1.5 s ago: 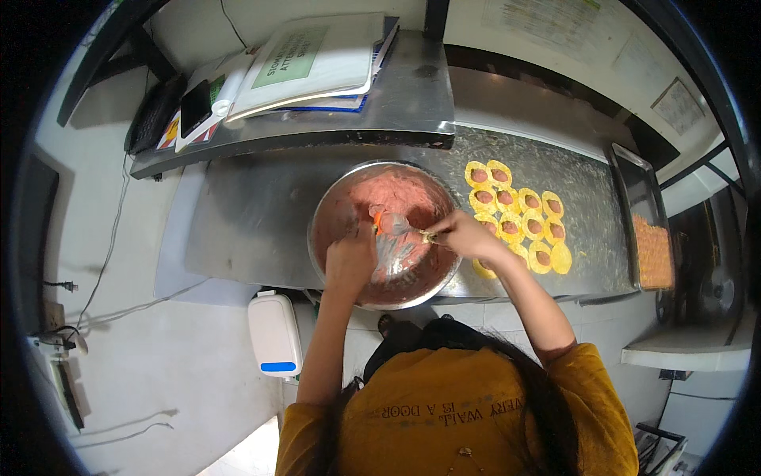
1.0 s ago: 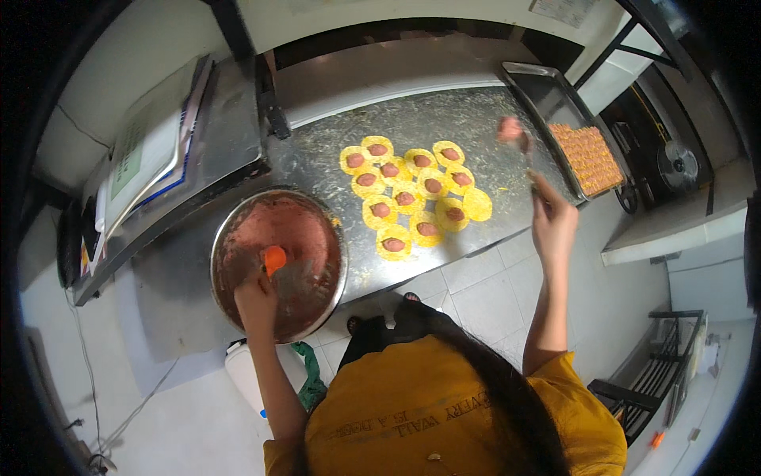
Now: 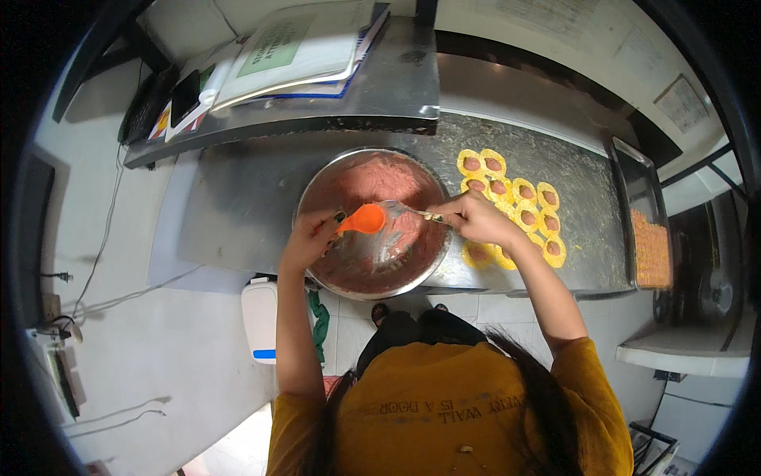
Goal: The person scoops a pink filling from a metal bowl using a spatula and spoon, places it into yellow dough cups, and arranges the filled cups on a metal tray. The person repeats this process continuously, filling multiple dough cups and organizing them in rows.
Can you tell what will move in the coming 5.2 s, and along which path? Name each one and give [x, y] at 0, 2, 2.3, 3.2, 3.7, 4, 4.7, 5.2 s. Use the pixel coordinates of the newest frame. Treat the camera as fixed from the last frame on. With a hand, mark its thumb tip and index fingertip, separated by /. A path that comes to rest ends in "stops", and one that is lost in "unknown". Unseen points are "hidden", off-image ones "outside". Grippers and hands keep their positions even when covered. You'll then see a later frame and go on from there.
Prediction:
metal spoon: [416, 213] [382, 209] [374, 207] [372, 215] [411, 221] [402, 192] [405, 198] [434, 201]
orange measuring scoop: [365, 219] [346, 215] [348, 215] [344, 218] [345, 213] [345, 210] [344, 202] [342, 203]
left hand: [334, 222]/[340, 220] [325, 218]/[332, 219] [327, 221]/[334, 232] [323, 222]/[326, 233] [333, 214]/[333, 217] [344, 196]/[341, 199] [339, 202]/[329, 194] [458, 277]/[457, 273]
right hand: [448, 219]/[430, 211] [419, 245]/[406, 212] [413, 245]/[396, 211] [407, 252]/[390, 219] [426, 221]/[428, 216] [412, 199]/[417, 199] [421, 195]/[418, 174] [576, 255]/[575, 243]

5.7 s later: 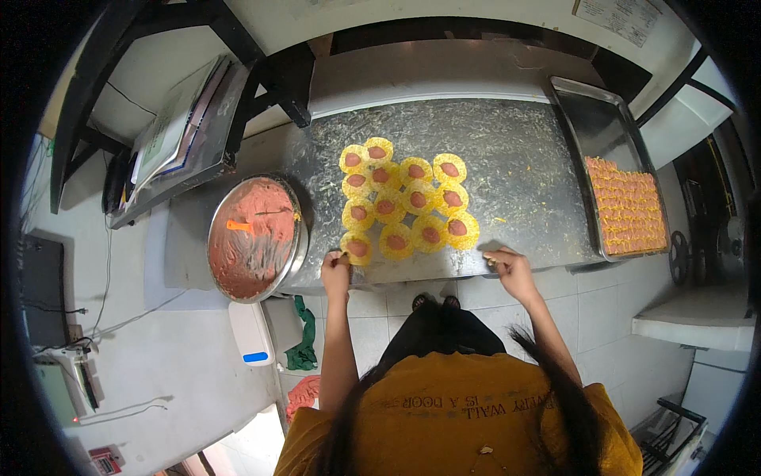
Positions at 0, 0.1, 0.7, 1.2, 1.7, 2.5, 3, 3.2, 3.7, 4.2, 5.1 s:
yellow wrapper with pink filling: [357, 248] [349, 248] [473, 240] [520, 241] [525, 235] [534, 242] [537, 242] stops
left hand: [346, 255]/[344, 253] [339, 252]/[339, 248] [457, 235]/[458, 228] [509, 244]/[509, 231] [514, 242]/[514, 234] [528, 250]/[525, 242] [535, 250]/[528, 239] [536, 249]/[530, 237] stops
right hand: [500, 263]/[487, 254] [491, 265]/[478, 257] [487, 242]/[487, 238] [533, 246]/[529, 231] [537, 240]/[534, 228] [543, 242]/[536, 227] [548, 241]/[541, 231] stops

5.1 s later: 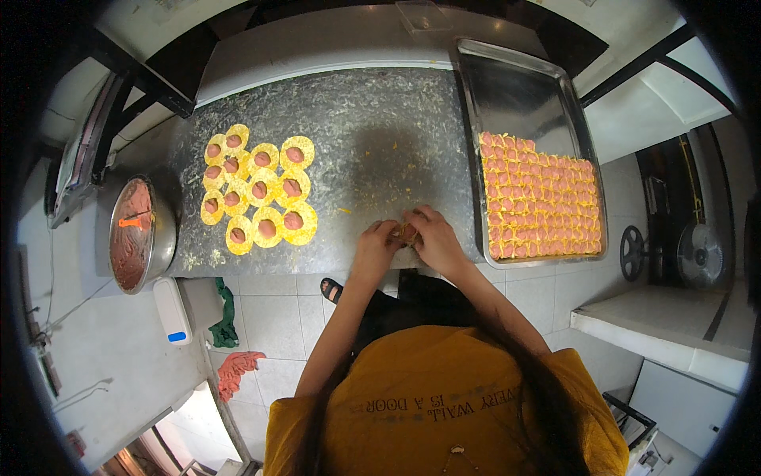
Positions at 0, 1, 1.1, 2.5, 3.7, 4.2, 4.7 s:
yellow wrapper with pink filling: [407, 233] [534, 146] stops
yellow wrapper with pink filling: [239, 234] [235, 238] [235, 239] [233, 241] [395, 218] [404, 226] [408, 229]
left hand: [399, 240]/[396, 225] [241, 260]/[233, 259] [241, 261]/[233, 260] [225, 249]/[229, 240] [382, 233]/[379, 222] [387, 239]/[385, 227] [396, 240]/[395, 223]
right hand: [418, 235]/[406, 222] [542, 147]/[528, 138] [540, 150]/[527, 141] [419, 195]/[396, 179] [405, 223]/[401, 211] [418, 232]/[410, 215] [418, 234]/[410, 218]

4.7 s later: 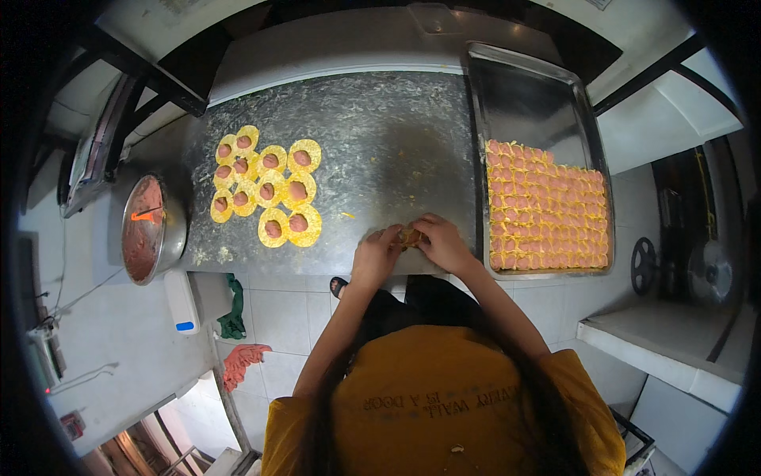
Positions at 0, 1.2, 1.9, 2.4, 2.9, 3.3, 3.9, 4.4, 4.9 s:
yellow wrapper with pink filling: [409, 237] [416, 240] [419, 241] [420, 231] [422, 234] [421, 234] [456, 209] [556, 160] [550, 156]
yellow wrapper with pink filling: [274, 227] [274, 227] [274, 227] [274, 227] [274, 227] [274, 227] [275, 228] [254, 247] [259, 242]
left hand: [398, 246]/[398, 229] [408, 248]/[406, 236] [417, 247]/[417, 231] [415, 240]/[416, 226] [420, 240]/[416, 227] [416, 238]/[415, 224] [268, 244]/[262, 243] [240, 255]/[245, 246] [246, 253]/[251, 241]
right hand: [421, 241]/[414, 224] [429, 244]/[419, 229] [429, 246]/[426, 233] [429, 237]/[429, 222] [432, 239]/[432, 222] [432, 240]/[426, 222] [463, 217]/[456, 200] [558, 161]/[549, 151] [551, 163]/[541, 155]

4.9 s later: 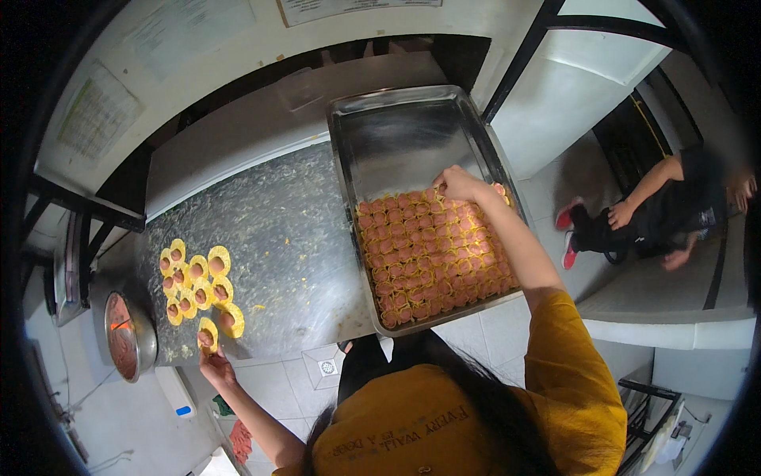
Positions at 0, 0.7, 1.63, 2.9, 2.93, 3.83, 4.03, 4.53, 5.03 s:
yellow wrapper with pink filling: [207, 337] [300, 289] [303, 296] [317, 306] [318, 305] [330, 307] [332, 293] [328, 293] [318, 302]
left hand: [202, 347]/[203, 336] [286, 294]/[292, 280] [305, 307]/[305, 292] [319, 312]/[312, 303] [319, 312]/[312, 303] [332, 309]/[337, 301] [336, 294]/[337, 282] [333, 292]/[330, 287] [322, 308]/[318, 294]
right hand: [447, 192]/[436, 186] [340, 259]/[332, 249] [326, 295]/[319, 285] [334, 305]/[325, 293] [334, 304]/[325, 293] [332, 306]/[335, 290] [337, 296]/[332, 280] [331, 289]/[328, 280] [334, 297]/[325, 286]

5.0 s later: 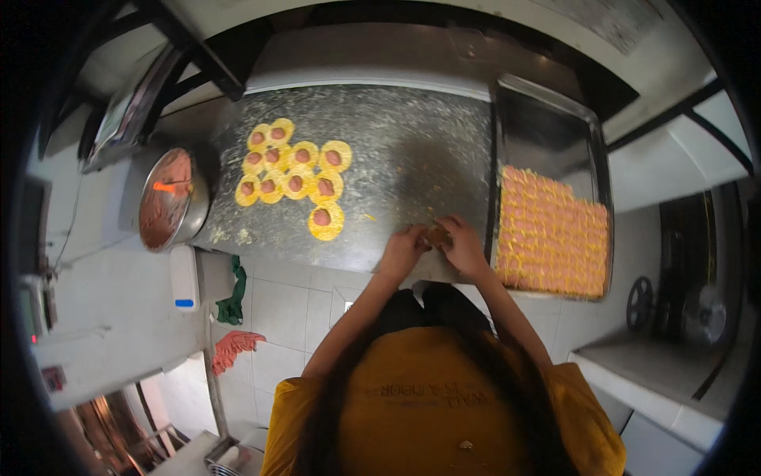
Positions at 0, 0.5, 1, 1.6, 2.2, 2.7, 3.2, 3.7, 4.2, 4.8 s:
yellow wrapper with pink filling: [434, 237] [430, 236] [428, 236] [418, 237] [557, 184] [562, 191] [564, 191] [566, 194] [576, 195] [576, 195]
yellow wrapper with pink filling: [325, 219] [325, 219] [325, 219] [325, 219] [318, 223] [309, 223] [304, 224] [302, 228] [393, 216] [422, 236]
left hand: [425, 245]/[427, 230] [425, 244]/[425, 227] [420, 242]/[422, 227] [414, 243]/[415, 229] [305, 245]/[298, 242] [299, 238]/[293, 239] [291, 238]/[289, 238] [282, 232]/[290, 226] [368, 215]/[377, 199] [403, 230]/[407, 217]
right hand: [444, 239]/[441, 225] [438, 240]/[432, 227] [437, 238]/[433, 229] [428, 241]/[422, 225] [557, 190]/[557, 177] [569, 196]/[561, 186] [570, 194]/[563, 186] [574, 201]/[567, 187] [437, 211]/[426, 207] [438, 229]/[435, 225]

